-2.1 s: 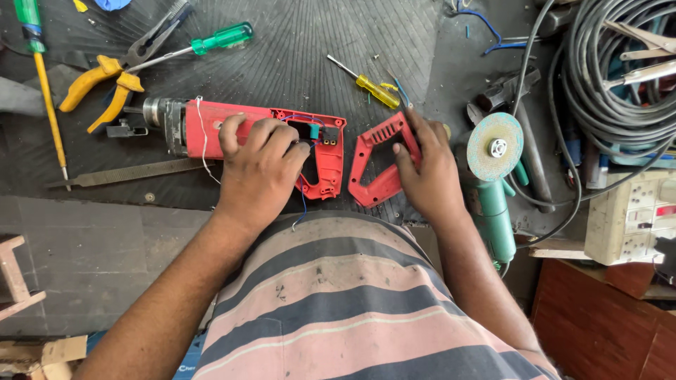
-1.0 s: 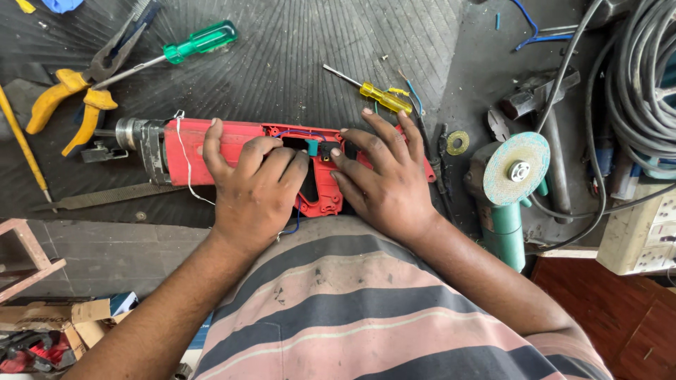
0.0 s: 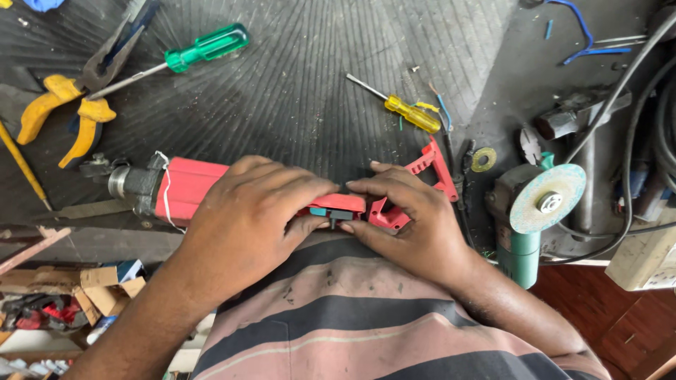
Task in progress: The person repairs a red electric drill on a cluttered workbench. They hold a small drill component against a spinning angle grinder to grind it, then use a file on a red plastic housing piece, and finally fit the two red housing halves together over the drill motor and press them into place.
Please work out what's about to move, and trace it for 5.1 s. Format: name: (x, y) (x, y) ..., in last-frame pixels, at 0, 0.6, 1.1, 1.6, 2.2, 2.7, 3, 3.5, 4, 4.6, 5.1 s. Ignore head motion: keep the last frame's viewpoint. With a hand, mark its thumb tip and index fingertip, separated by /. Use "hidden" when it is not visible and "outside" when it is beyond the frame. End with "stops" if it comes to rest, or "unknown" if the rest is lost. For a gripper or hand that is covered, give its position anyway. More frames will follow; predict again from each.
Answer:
red electric drill: (217, 192) (211, 185) (216, 153) (219, 141) (219, 140) (220, 137) (218, 141) (223, 144) (224, 142) stops
red handle housing half: (414, 185) (414, 185) (412, 191) (407, 212) (319, 201) (321, 205) (318, 212) (314, 215) (315, 210) stops
left hand: (314, 222)/(326, 187) (316, 207)/(334, 175) (308, 168)/(315, 132) (313, 162)/(308, 124) (313, 182)/(306, 94) (300, 182)/(306, 107) (294, 180)/(299, 114) (293, 185)/(298, 116) (296, 182)/(304, 116) (290, 185)/(299, 116) (287, 177)/(298, 115)
right hand: (350, 227)/(357, 190) (354, 216)/(359, 177) (415, 184)/(450, 149) (431, 167)/(440, 151) (354, 114)/(351, 91) (349, 204)/(361, 132) (346, 209)/(362, 132) (350, 210)/(351, 138) (358, 211)/(359, 141) (358, 211)/(350, 139) (350, 210)/(356, 131)

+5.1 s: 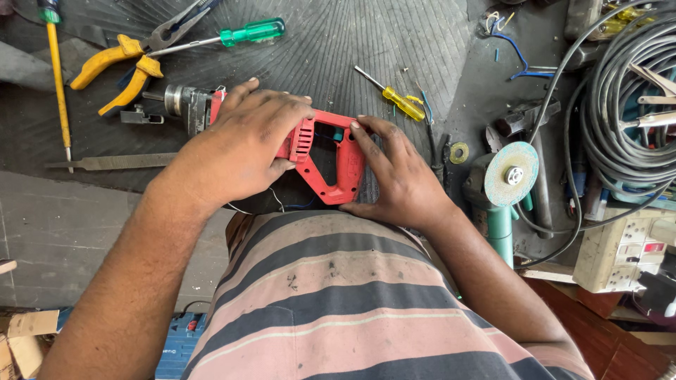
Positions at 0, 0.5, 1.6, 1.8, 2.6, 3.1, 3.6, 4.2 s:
red electric drill: (241, 120) (241, 120) (241, 137) (231, 153) (259, 163) (264, 156) (284, 143) (292, 141)
red handle housing half: (327, 156) (327, 154) (320, 172) (311, 202) (317, 233) (324, 226) (345, 204) (345, 202)
left hand: (290, 167)/(310, 106) (300, 169)/(306, 101) (294, 187)/(294, 121) (290, 200)/(297, 161) (313, 236)/(321, 210) (317, 231)/(322, 203) (374, 190)/(371, 167) (388, 175)/(371, 167)
right hand: (344, 207)/(356, 125) (348, 208)/(358, 118) (332, 174)/(340, 146) (333, 218)/(337, 186) (308, 243)/(311, 219) (308, 235)/(315, 203) (320, 191)/(321, 170) (337, 175)/(336, 165)

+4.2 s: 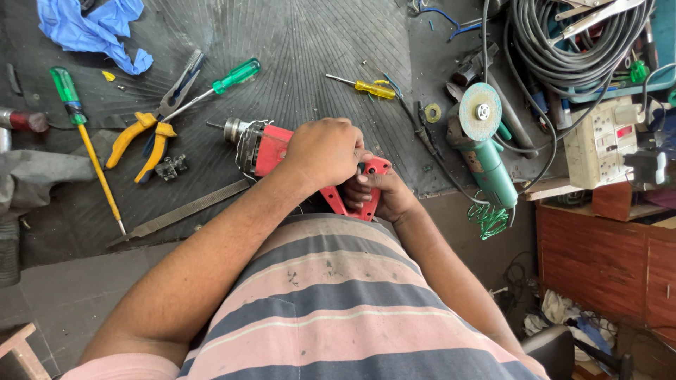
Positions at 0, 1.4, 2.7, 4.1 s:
red handle housing half: (357, 187) (352, 185) (351, 184) (346, 170)
left hand: (383, 152)/(366, 152) (377, 153)/(360, 150) (376, 151)/(359, 150) (312, 169)/(301, 121)
right hand: (343, 165)/(339, 158) (338, 177)/(330, 151) (337, 175)/(331, 154) (362, 181)/(380, 147)

